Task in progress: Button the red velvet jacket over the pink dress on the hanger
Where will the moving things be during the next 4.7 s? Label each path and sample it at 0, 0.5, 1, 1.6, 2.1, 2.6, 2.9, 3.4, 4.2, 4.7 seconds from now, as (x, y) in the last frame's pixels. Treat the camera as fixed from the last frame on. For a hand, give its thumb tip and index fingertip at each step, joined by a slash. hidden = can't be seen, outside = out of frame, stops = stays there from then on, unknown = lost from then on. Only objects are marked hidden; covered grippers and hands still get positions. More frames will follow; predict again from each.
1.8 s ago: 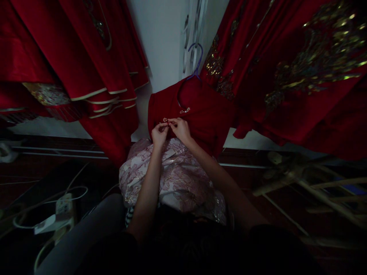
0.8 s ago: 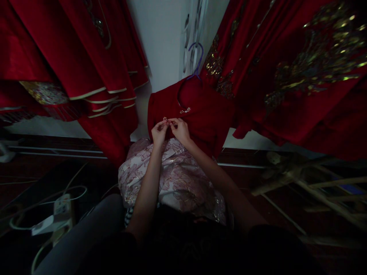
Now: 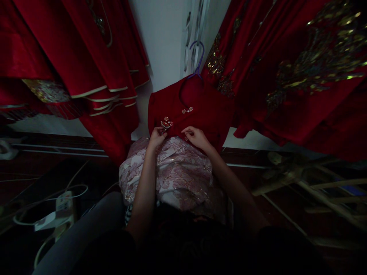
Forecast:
left hand: (167, 133)/(163, 129) (167, 138)/(168, 132) (163, 134)/(162, 132) (175, 148)/(173, 140) (175, 146)/(174, 142) stops
right hand: (186, 133)/(183, 132) (185, 140)/(185, 136) (185, 141)/(187, 139) (193, 136)/(194, 134) (180, 142)/(179, 140) (180, 142)/(178, 139) (180, 142)/(178, 140) (179, 142)/(179, 140) (189, 137)/(189, 133) (184, 143)/(182, 140)

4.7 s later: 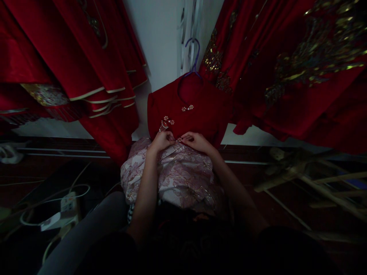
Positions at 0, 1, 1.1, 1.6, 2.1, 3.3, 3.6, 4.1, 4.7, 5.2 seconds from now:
red velvet jacket: (191, 118) (191, 118) (191, 118) (190, 119) (192, 117) (200, 115) (204, 115) (205, 113) (198, 93) (195, 94)
left hand: (176, 143)/(174, 141) (176, 141)/(174, 141) (178, 142)/(175, 141) (169, 124)/(168, 121) (170, 120)/(171, 119) (193, 111)/(191, 108) (192, 110)/(189, 109) (191, 104)/(191, 102) (167, 97)/(163, 85) (150, 94)/(149, 96)
right hand: (183, 141)/(181, 139) (181, 143)/(180, 138) (180, 144)/(180, 139) (182, 144)/(182, 142) (184, 144)/(185, 142) (194, 145)/(195, 142) (204, 144)/(205, 141) (208, 123)/(208, 121) (198, 98)/(211, 95) (221, 99)/(221, 99)

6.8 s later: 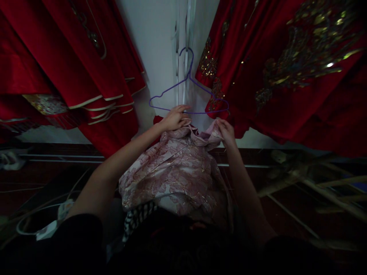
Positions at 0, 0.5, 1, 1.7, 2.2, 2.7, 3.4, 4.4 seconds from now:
red velvet jacket: (158, 121) (158, 121) (158, 121) (158, 121) (158, 121) (158, 121) (158, 121) (145, 126)
left hand: (189, 122)/(189, 122) (186, 132)/(189, 131) (183, 131)/(187, 130) (189, 129)/(192, 127) (156, 105)/(156, 108) (149, 109)/(149, 115) (154, 94)/(157, 98) (148, 102)/(147, 105)
right hand: (217, 120)/(216, 121) (228, 120)/(227, 120) (230, 117)/(229, 118) (216, 98)/(215, 100) (222, 88)/(221, 92) (223, 85)/(222, 89) (219, 90)/(218, 95) (218, 90)/(217, 94)

